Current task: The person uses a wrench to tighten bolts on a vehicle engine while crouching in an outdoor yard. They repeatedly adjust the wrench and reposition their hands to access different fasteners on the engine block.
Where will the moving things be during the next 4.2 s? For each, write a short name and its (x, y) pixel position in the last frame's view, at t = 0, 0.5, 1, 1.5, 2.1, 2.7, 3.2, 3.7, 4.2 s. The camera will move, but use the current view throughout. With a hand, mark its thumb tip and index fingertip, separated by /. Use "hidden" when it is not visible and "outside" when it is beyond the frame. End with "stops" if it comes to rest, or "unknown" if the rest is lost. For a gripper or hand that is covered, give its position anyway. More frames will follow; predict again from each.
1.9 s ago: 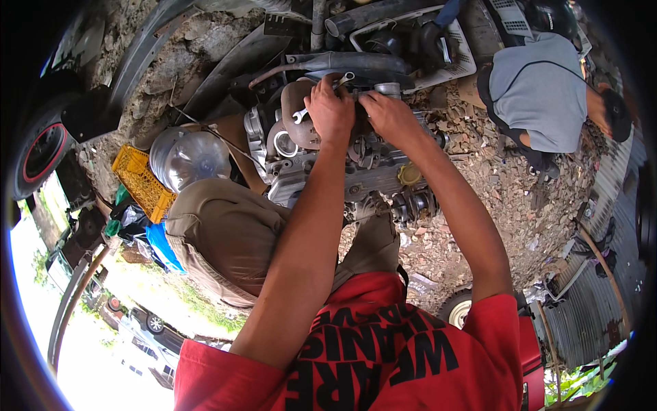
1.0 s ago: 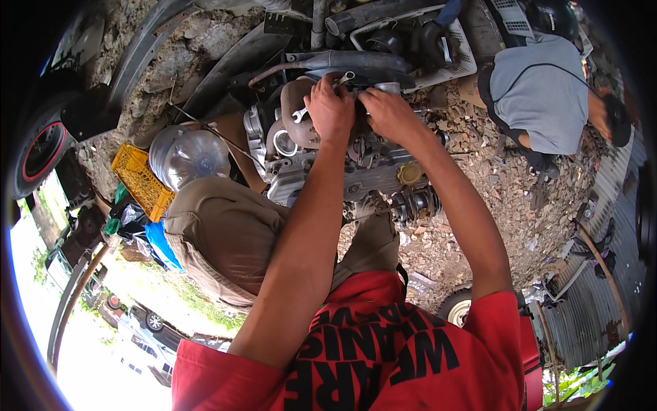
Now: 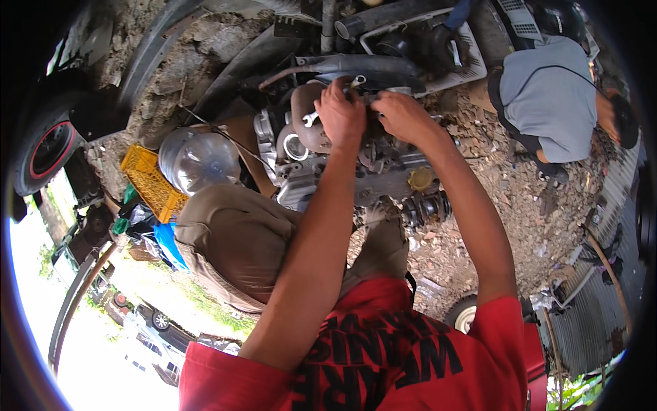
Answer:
right hand: (382, 119)/(376, 105) (379, 111)/(375, 107) (378, 114)/(371, 102) (379, 111)/(375, 106) (379, 118)/(375, 106) (380, 113)/(377, 108) (380, 112)/(377, 107) (380, 119)/(379, 105) (368, 175)/(368, 180)

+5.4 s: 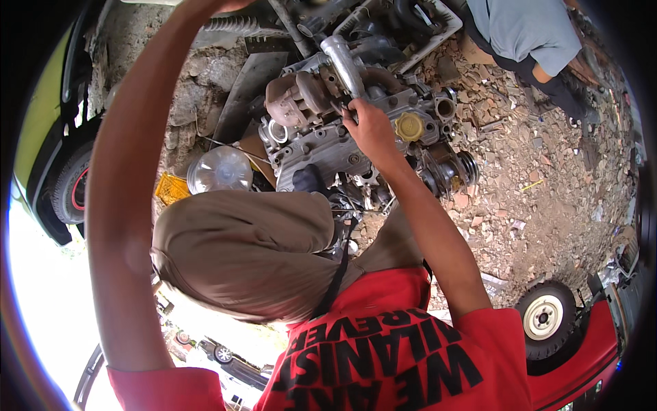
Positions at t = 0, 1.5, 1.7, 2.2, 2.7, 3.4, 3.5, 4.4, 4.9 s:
long silver combination wrench: (349, 113) (334, 102) (329, 96) (329, 92) (343, 107) (336, 156) (335, 158) hidden hidden
left hand: outside (317, 70)/(315, 70) (312, 67)/(313, 64) (315, 69)/(316, 71) (324, 84)/(320, 77) (320, 79)/(315, 70) stops
right hand: (347, 117)/(355, 112) (330, 105)/(336, 98) (326, 96)/(331, 91) (325, 88)/(330, 84) (345, 106)/(346, 97) (334, 115)/(328, 112) (332, 115)/(326, 112) (321, 100)/(318, 116) (324, 101)/(323, 114)

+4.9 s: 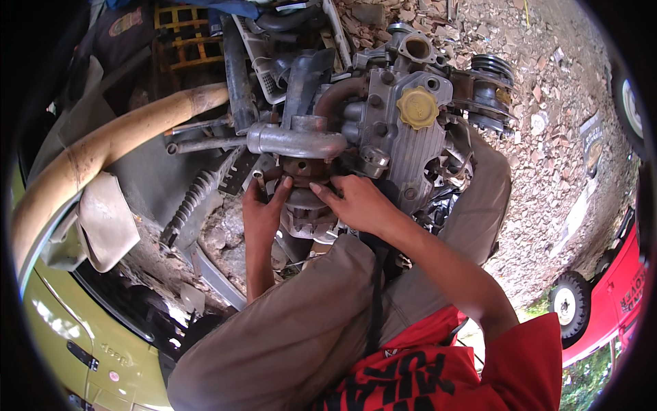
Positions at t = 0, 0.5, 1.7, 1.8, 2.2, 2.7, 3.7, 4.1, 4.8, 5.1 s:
silver combination wrench: (262, 186) (268, 181) (277, 170) (278, 166) (277, 166) (277, 171) (275, 172) (275, 170) stops
long silver combination wrench: hidden (312, 197) (241, 185) (245, 187) (265, 169) (264, 151) (315, 184) (258, 169) (272, 160) (319, 184)
left hand: (289, 179)/(279, 172) (293, 176)/(288, 168) (300, 176)/(283, 157) (301, 175)/(282, 157) (301, 172)/(280, 160) (299, 173)/(291, 161) stops
right hand: (315, 192)/(331, 194) (374, 193)/(346, 208) (224, 165)/(233, 181) (221, 168)/(229, 180) (208, 170)/(222, 162) (230, 157)/(245, 145) (332, 189)/(314, 192) (251, 182)/(259, 170) (254, 159)/(264, 164) (334, 187)/(327, 185)

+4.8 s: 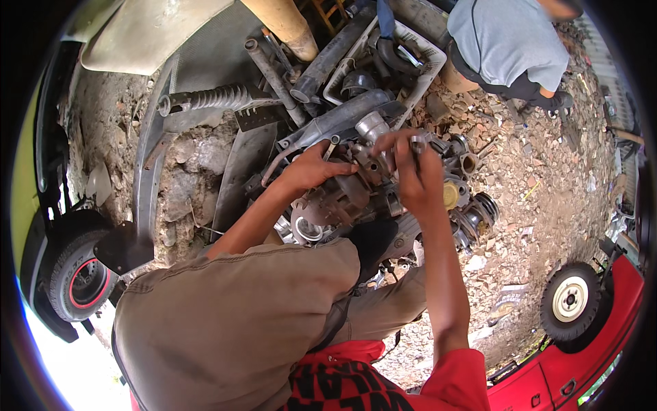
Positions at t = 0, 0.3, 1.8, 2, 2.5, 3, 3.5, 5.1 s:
long silver combination wrench: (402, 152) (388, 190) (427, 79) (453, 143) (447, 192) (412, 187) (386, 186) (367, 119)
left hand: (354, 168)/(343, 153) (350, 168)/(337, 153) (342, 167)/(325, 154) (348, 173)/(328, 150) (343, 177)/(325, 149) (353, 176)/(338, 154) (356, 178)/(342, 156) (359, 178)/(342, 149)
right hand: (397, 140)/(386, 146) (402, 201)/(389, 195) (427, 72)/(419, 89) (453, 135)/(436, 143) (458, 186)/(436, 184) (429, 193)/(405, 190) (403, 194)/(382, 193) (364, 114)/(363, 136)

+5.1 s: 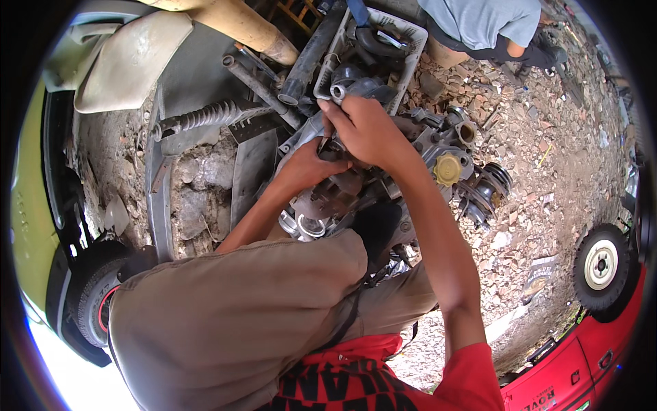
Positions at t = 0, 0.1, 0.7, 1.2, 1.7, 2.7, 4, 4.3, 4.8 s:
long silver combination wrench: (338, 105) (374, 121) (371, 163) (366, 168) (342, 125) (335, 122) hidden (337, 124) (364, 162)
left hand: (349, 166)/(331, 141) (346, 168)/(324, 145) (350, 171)/(332, 151) (350, 173)/(337, 152) (353, 173)/(332, 149) (351, 169)/(340, 155) (344, 173)/(337, 156) (353, 169)/(337, 153) (353, 168)/(336, 150)
right hand: (332, 100)/(340, 123) (373, 107)/(360, 128) (369, 167)/(363, 168) (356, 180)/(350, 166) (324, 133)/(337, 137) (295, 46)/(304, 97) (313, 97)/(318, 141) (314, 51)/(320, 84) (428, 143)/(397, 176)

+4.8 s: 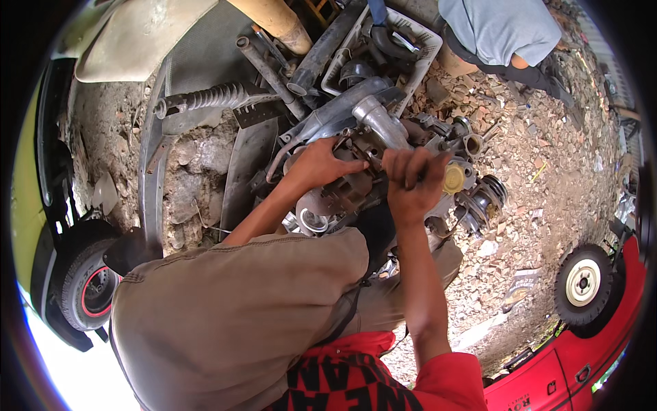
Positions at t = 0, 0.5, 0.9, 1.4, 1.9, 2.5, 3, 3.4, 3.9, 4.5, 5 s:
long silver combination wrench: (385, 164) (368, 155) hidden hidden hidden (384, 155) (367, 134) (354, 119) (345, 106) (364, 149) (357, 144)
left hand: (363, 168)/(345, 147) (357, 168)/(343, 148) (352, 170)/(349, 154) (364, 176)/(344, 158) (361, 165)/(341, 143) (361, 169)/(342, 143) (354, 171)/(338, 141) (352, 172)/(351, 149) (356, 164)/(340, 136) (359, 167)/(334, 137) (365, 168)/(341, 138)
right hand: (449, 155)/(413, 182) (402, 145)/(375, 177) (293, 96)/(296, 121) (309, 78)/(320, 111) (290, 62)/(308, 100) (425, 139)/(396, 165) (358, 148)/(346, 167) (325, 112)/(322, 128) (349, 90)/(329, 104) (374, 152)/(367, 135) (382, 166)/(362, 140)

